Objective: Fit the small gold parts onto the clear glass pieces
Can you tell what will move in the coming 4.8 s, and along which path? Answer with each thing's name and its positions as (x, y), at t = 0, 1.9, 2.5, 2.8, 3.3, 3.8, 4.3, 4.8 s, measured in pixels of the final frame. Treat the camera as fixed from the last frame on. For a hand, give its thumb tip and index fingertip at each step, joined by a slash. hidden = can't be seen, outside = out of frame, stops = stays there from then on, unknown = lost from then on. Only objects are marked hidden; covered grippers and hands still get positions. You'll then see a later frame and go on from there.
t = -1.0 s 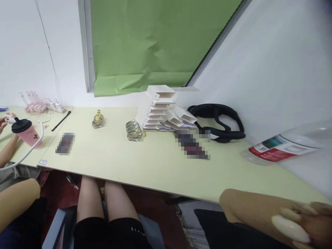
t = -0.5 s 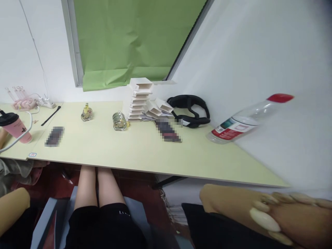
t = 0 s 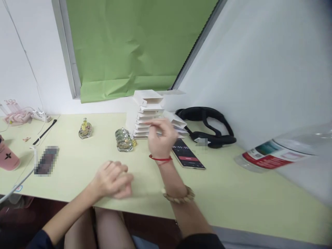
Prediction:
clear glass perfume bottle: (125, 145) (125, 145) (125, 145) (125, 145) (125, 145) (125, 145) (120, 151) (119, 152)
small gold spray nozzle: hidden (136, 142) (139, 141) (138, 142) (138, 145) (138, 143) (125, 142) (125, 143)
left hand: (122, 174)/(123, 171) (89, 138)/(92, 140) (89, 139)/(92, 140) (89, 140)/(93, 140) (91, 141)/(94, 142) (93, 141)/(97, 142) (117, 153)/(117, 145) (97, 140)/(91, 129)
right hand: (156, 127)/(145, 129) (136, 145)/(134, 139) (141, 143)/(142, 141) (144, 145)/(145, 142) (138, 148)/(137, 143) (139, 146)/(139, 146) (125, 143)/(128, 143) (124, 142)/(130, 145)

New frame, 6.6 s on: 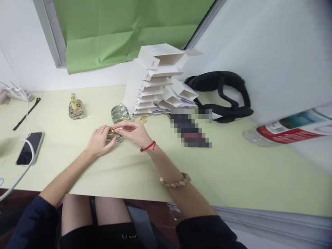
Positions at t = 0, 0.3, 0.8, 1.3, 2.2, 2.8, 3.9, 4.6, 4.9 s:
clear glass perfume bottle: (115, 138) (115, 137) (114, 135) (116, 138) (116, 140) (117, 140) (76, 120) (71, 117) (71, 117)
gold bottle cap: (143, 120) (143, 120) (143, 120) (142, 120) (115, 127) (117, 134) (74, 111) (69, 108) (69, 108)
left hand: (116, 137)/(112, 130) (115, 137)/(112, 131) (116, 137)/(112, 131) (115, 138)/(114, 131) (111, 137)/(113, 131) (113, 138)/(114, 130) (73, 120)/(72, 115) (98, 129)/(98, 123) (103, 131)/(104, 126)
right hand: (114, 130)/(112, 128) (114, 131)/(112, 129) (125, 116)/(122, 116) (138, 122)/(137, 115) (118, 122)/(112, 119) (119, 126)/(113, 132) (125, 126)/(116, 124) (120, 121)/(120, 113) (119, 121)/(121, 115)

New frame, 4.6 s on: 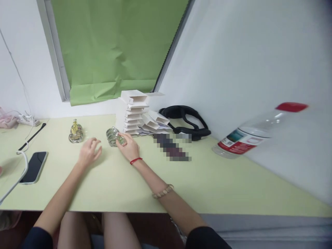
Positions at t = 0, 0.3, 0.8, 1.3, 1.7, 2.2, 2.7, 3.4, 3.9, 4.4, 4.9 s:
clear glass perfume bottle: (115, 140) (115, 140) (107, 154) (108, 154) (110, 154) (111, 154) (111, 154) (112, 154) (115, 156) stops
small silver spray nozzle: hidden hidden hidden hidden hidden hidden hidden (127, 141) (115, 147) stops
left hand: (99, 147)/(99, 142) (103, 149)/(104, 145) (99, 149)/(100, 148) (102, 149)/(103, 151) (108, 153)/(106, 152) (109, 154)/(107, 153) (109, 154)/(107, 153) (108, 153)/(108, 149) (110, 155)/(111, 149) stops
right hand: (117, 141)/(117, 135) (116, 142)/(118, 137) (116, 142)/(112, 145) (131, 141)/(127, 138) (130, 144)/(126, 138) (128, 145)/(126, 138) (127, 145)/(126, 141) (128, 145)/(126, 142) (114, 147)/(113, 145) (114, 151)/(113, 148) (113, 150)/(113, 148)

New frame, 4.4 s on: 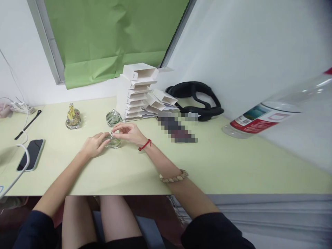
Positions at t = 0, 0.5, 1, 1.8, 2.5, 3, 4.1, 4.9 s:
clear glass perfume bottle: (114, 142) (114, 142) (115, 142) (113, 141) (113, 141) (115, 142) (103, 147) (66, 131)
silver bottle cap: hidden hidden hidden (124, 124) (118, 122) (113, 134) (101, 140) (62, 125)
left hand: (109, 140)/(109, 134) (109, 140)/(109, 135) (109, 140)/(109, 135) (107, 140)/(109, 134) (110, 141)/(108, 137) (109, 141)/(109, 136) (106, 145)/(100, 145) (69, 132)/(60, 121)
right hand: (112, 135)/(111, 133) (112, 135)/(111, 133) (111, 136)/(111, 133) (125, 128)/(122, 121) (119, 122)/(118, 119) (114, 132)/(112, 129) (103, 143)/(101, 140) (104, 138)/(102, 136)

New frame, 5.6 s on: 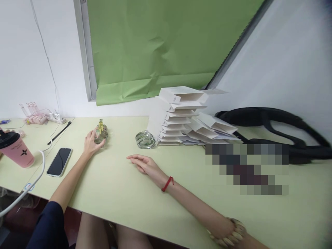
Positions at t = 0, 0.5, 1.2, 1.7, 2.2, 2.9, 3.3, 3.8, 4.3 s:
clear glass perfume bottle: (146, 141) (146, 141) (146, 141) (146, 141) (145, 141) (137, 156) (144, 145) (144, 139) (134, 134)
left hand: (103, 140)/(97, 128) (105, 142)/(96, 126) (105, 141)/(94, 126) (112, 147)/(115, 144) (121, 156)/(121, 158) (124, 158)/(125, 157) (120, 155)/(123, 153) (119, 154)/(122, 154) (117, 152)/(120, 152)
right hand: (129, 159)/(126, 160) (130, 159)/(127, 159) (136, 155)/(133, 150) (152, 149)/(156, 134) (147, 148)/(154, 138) (143, 159)/(137, 152) (148, 152)/(147, 143) (145, 145)/(149, 132) (141, 144)/(144, 130)

